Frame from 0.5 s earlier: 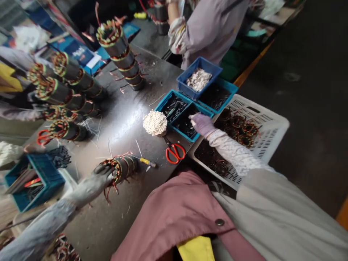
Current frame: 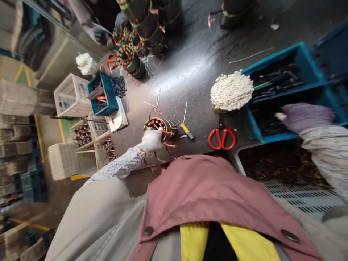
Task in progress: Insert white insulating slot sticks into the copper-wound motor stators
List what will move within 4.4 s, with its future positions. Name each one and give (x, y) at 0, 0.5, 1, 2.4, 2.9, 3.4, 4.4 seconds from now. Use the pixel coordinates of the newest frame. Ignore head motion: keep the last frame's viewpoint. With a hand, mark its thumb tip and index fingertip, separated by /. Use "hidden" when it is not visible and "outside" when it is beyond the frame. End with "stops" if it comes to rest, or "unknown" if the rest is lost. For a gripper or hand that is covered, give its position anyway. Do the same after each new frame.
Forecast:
left hand: (165, 143)/(160, 130) (168, 144)/(162, 131) (169, 143)/(165, 132) (163, 141)/(159, 139) (167, 143)/(161, 136) (170, 144)/(166, 134) (170, 143)/(167, 133)

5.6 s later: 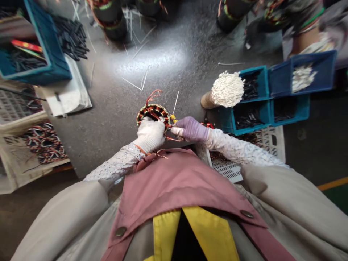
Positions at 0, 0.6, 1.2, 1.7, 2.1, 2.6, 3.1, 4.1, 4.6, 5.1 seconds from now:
copper-wound stator: (153, 119) (152, 119) (152, 119) (151, 119) (148, 120) (147, 121) (148, 119) (139, 120) (155, 119) (154, 123)
left hand: (163, 135)/(159, 122) (162, 137)/(157, 124) (158, 135)/(153, 126) (155, 139)/(153, 127) (152, 137)/(149, 129) (152, 137)/(150, 129) (152, 138)/(151, 128) (151, 136)/(144, 128) (145, 127)/(150, 114) (153, 118)/(150, 112)
right hand: (170, 131)/(176, 136) (169, 128)/(172, 132) (175, 123)/(172, 122) (165, 126)/(165, 129) (176, 126)/(173, 121) (171, 124)/(167, 121) (166, 124)/(163, 125) (160, 118)/(158, 121) (173, 115)/(164, 109) (161, 123)/(150, 114)

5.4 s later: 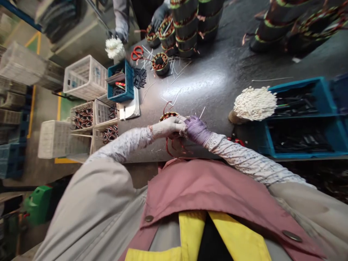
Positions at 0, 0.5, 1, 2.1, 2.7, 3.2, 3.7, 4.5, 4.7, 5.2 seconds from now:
copper-wound stator: (171, 125) (171, 125) (170, 126) (174, 125) (175, 126) (152, 104) stops
left hand: (183, 126)/(177, 131) (174, 132)/(175, 126) (165, 133)/(170, 128) (169, 128)/(171, 126) (176, 143)/(176, 141) (158, 116)/(160, 115) (167, 115)/(167, 110) (182, 131)/(180, 134) (174, 134)/(173, 135) (179, 130)/(174, 131)
right hand: (181, 128)/(178, 121) (181, 129)/(174, 124) (182, 130)/(175, 125) (196, 116)/(189, 111) (169, 100)/(171, 109) (194, 123)/(193, 121) (186, 124)/(185, 124) (188, 133)/(189, 133) (185, 133)/(186, 133) (185, 134)/(185, 130)

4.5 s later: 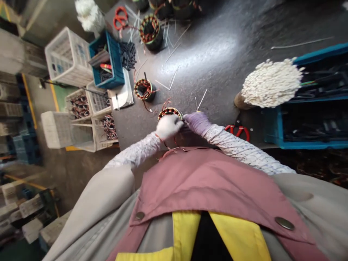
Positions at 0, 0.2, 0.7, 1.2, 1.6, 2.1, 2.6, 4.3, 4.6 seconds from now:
left hand: (177, 122)/(176, 125) (169, 127)/(168, 127) (174, 122)/(169, 123) (173, 128)/(174, 121) (173, 127)/(176, 119) (178, 123)/(183, 116) (183, 116)/(187, 112) (181, 123)/(189, 114) unknown
right hand: (185, 124)/(186, 123) (181, 124)/(183, 123) (181, 125)/(182, 120) (183, 129)/(182, 128) (177, 123)/(179, 127) (182, 123)/(182, 133) (168, 148)/(173, 156) (187, 95)/(181, 98) (173, 96)/(170, 98)

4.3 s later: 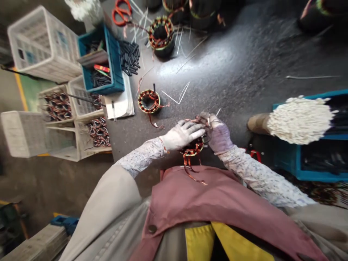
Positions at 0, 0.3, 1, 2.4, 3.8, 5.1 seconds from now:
copper-wound stator: (191, 141) (190, 142) (174, 136) (148, 92) stops
copper-wound stator: hidden hidden (193, 139) (187, 134) (185, 134) (188, 139)
right hand: (207, 116)/(199, 117) (189, 114)/(186, 115) (223, 138)/(222, 138) (195, 142)/(192, 135) (194, 140)/(191, 137) (187, 112)/(183, 117)

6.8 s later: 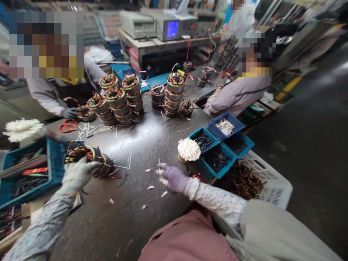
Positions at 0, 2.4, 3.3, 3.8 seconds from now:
yellow-handled awl: (165, 180) (165, 180) (172, 200) (156, 199)
stack of copper-wound stators: (175, 94) (129, 177) (132, 203) (123, 204)
left hand: (100, 166)/(104, 166) (131, 193)/(129, 167) (131, 228)/(120, 214) (130, 224)/(119, 218)
right hand: (160, 178)/(156, 172) (149, 206)/(150, 202) (174, 205)/(164, 193) (161, 203)/(153, 192)

